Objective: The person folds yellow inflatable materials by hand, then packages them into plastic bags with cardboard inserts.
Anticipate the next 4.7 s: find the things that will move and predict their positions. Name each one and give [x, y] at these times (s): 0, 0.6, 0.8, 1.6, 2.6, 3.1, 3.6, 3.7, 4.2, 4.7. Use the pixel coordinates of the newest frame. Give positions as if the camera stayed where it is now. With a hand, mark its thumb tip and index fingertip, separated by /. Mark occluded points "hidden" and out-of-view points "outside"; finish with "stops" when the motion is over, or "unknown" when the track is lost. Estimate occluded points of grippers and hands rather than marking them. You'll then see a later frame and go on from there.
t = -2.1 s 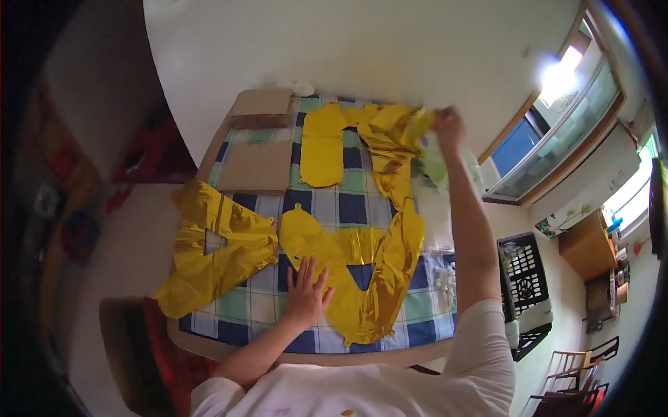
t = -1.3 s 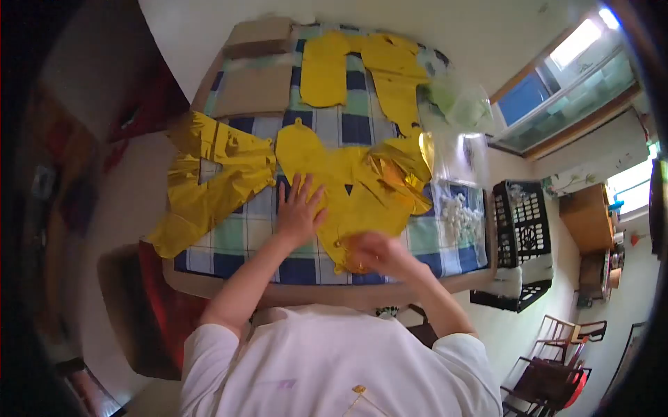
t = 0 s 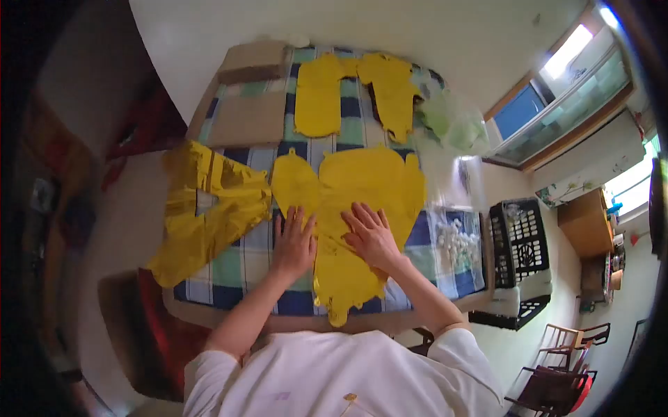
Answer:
gold foil letter L balloon: [318, 96] [318, 96] [318, 96] [318, 96] [320, 87] [318, 88] [320, 85] [320, 81] [324, 22] outside
left hand: [312, 238]/[311, 214] [327, 247]/[327, 220] [327, 247]/[327, 220] [310, 141]/[312, 138] [314, 99]/[317, 96] [316, 136]/[312, 132] [320, 112]/[315, 114] [320, 102]/[315, 104] outside unknown
right hand: [353, 231]/[349, 211] [370, 232]/[369, 212] [376, 234]/[373, 219] [380, 234]/[382, 214] [335, 148]/[331, 132] [334, 143]/[331, 125] [324, 138]/[321, 130] [322, 137]/[321, 128] [319, 143]/[315, 130] [319, 131]/[317, 112]

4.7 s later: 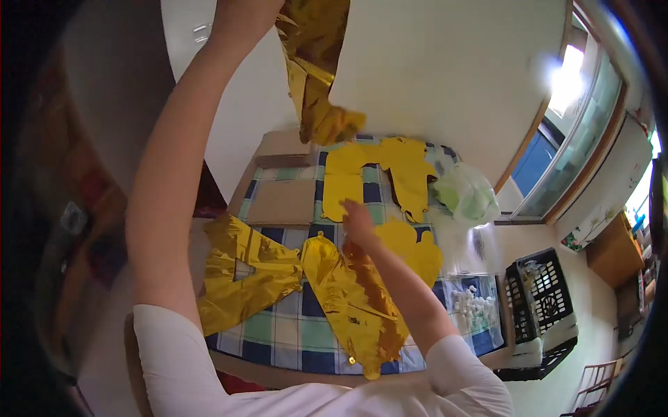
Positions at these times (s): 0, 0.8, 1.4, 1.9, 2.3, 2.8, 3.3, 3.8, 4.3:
gold foil letter L balloon: [313, 57] [382, 250] [375, 297] [373, 288] stops
left hand: outside [352, 290]/[358, 289] [371, 367]/[375, 351] [384, 314]/[383, 291] [340, 303]/[335, 281] [378, 301]/[379, 279] [350, 310]/[346, 284] [341, 305]/[336, 281] [356, 314]/[354, 292]
right hand: [344, 215]/[341, 199] [421, 222]/[416, 202] [408, 301]/[410, 286] unknown

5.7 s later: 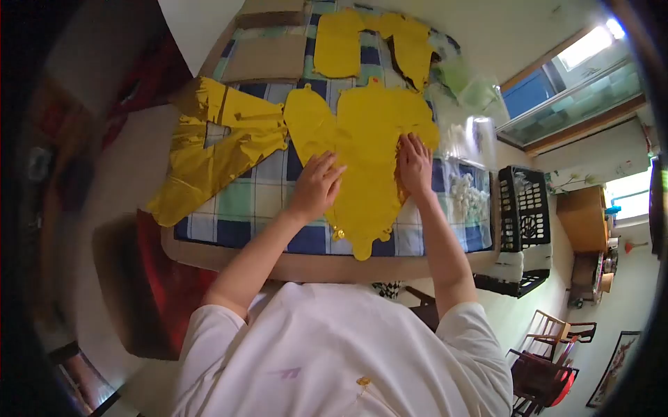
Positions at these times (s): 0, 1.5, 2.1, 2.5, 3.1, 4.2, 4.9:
left hand: [339, 183]/[343, 167] [369, 213]/[378, 189] [374, 189]/[380, 164] [367, 191]/[369, 161] [372, 195]/[375, 169] [373, 202]/[377, 183] [371, 203]/[375, 183]
right hand: [403, 150]/[404, 137] [400, 163]/[399, 148] [399, 163]/[400, 148] [399, 158]/[398, 143] [400, 158]/[399, 142] [407, 156]/[413, 147] [410, 125]/[415, 114]

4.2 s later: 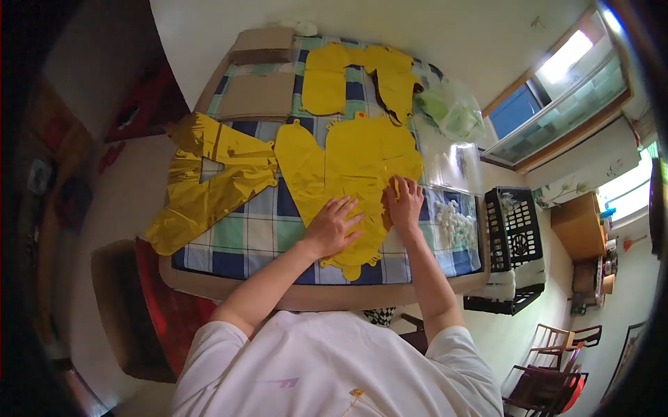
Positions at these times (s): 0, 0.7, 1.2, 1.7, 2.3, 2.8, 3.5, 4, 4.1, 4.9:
gold foil letter L balloon: [357, 179] [357, 179] [357, 179] [357, 179] [357, 179] [357, 179] [357, 179] [357, 170] [356, 168] [346, 166]
left hand: [359, 234]/[362, 216] [358, 234]/[361, 216] [358, 236]/[361, 216] [359, 235]/[359, 216] [358, 235]/[360, 216] [361, 212]/[366, 195] stops
right hand: [391, 188]/[396, 179] [393, 158]/[398, 147] [400, 181]/[409, 175] [401, 179]/[405, 174] [376, 200]/[373, 184] [373, 201]/[371, 185] [401, 213]/[396, 211] [409, 140]/[414, 139] [407, 131]/[409, 130] [368, 152]/[366, 138]

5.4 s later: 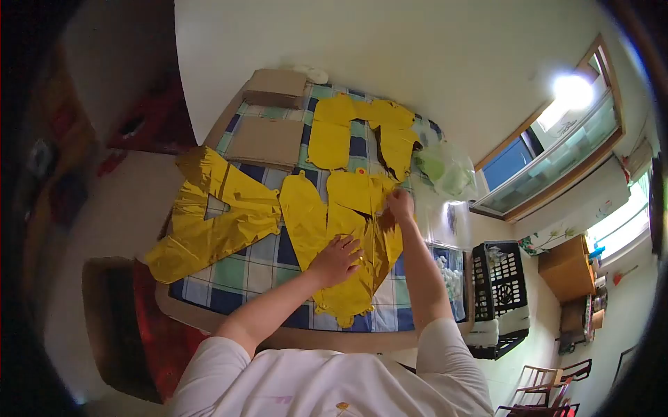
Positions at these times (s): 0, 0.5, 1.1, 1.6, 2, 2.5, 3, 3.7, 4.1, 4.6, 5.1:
gold foil letter L balloon: [350, 223] [347, 222] [358, 208] stops
left hand: [355, 268]/[361, 251] [356, 268]/[362, 252] [357, 266]/[361, 251] [356, 267]/[361, 251] [355, 268]/[360, 252] [357, 269]/[359, 253] [355, 269]/[357, 256] [361, 243]/[361, 233] [354, 253]/[357, 243] stops
right hand: [390, 196]/[391, 193] [372, 209]/[366, 196] [406, 237]/[414, 234] [400, 242]/[405, 245] [402, 241]/[408, 243] [387, 233]/[387, 219] [371, 237]/[368, 222] [365, 239]/[364, 223] [369, 235]/[369, 221] [374, 255]/[367, 244] [387, 306]/[373, 295]

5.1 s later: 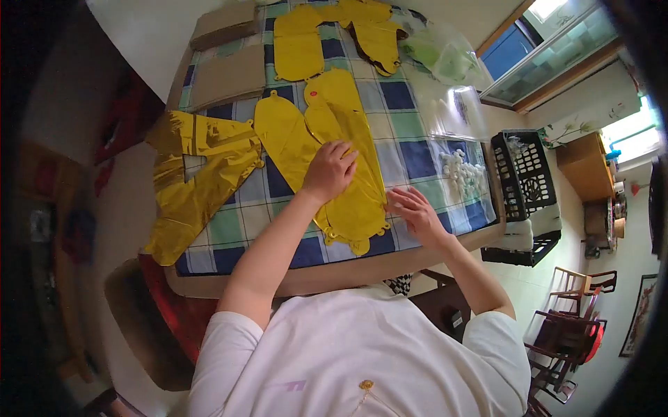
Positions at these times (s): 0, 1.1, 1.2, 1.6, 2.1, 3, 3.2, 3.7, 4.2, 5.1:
gold foil letter A balloon: [289, 144] [289, 144] [289, 144] [289, 144] [313, 158] [336, 168] [340, 168] [336, 166] [332, 159] [317, 175]
left hand: [353, 163]/[354, 152] [362, 118]/[367, 109] [359, 114]/[364, 106] [339, 90]/[341, 74] [270, 113]/[261, 104] [295, 119]/[309, 119] [319, 131]/[323, 123] [312, 141]/[310, 124] [366, 191]/[370, 167] [315, 123]/[299, 113]
right hand: [407, 218]/[388, 208] [360, 138]/[362, 119] [360, 139]/[361, 119] [361, 140]/[361, 122] [358, 138]/[360, 121] [358, 137]/[360, 120] [358, 137]/[359, 121] [358, 136]/[360, 120] [358, 136]/[358, 119] [358, 140]/[352, 121]

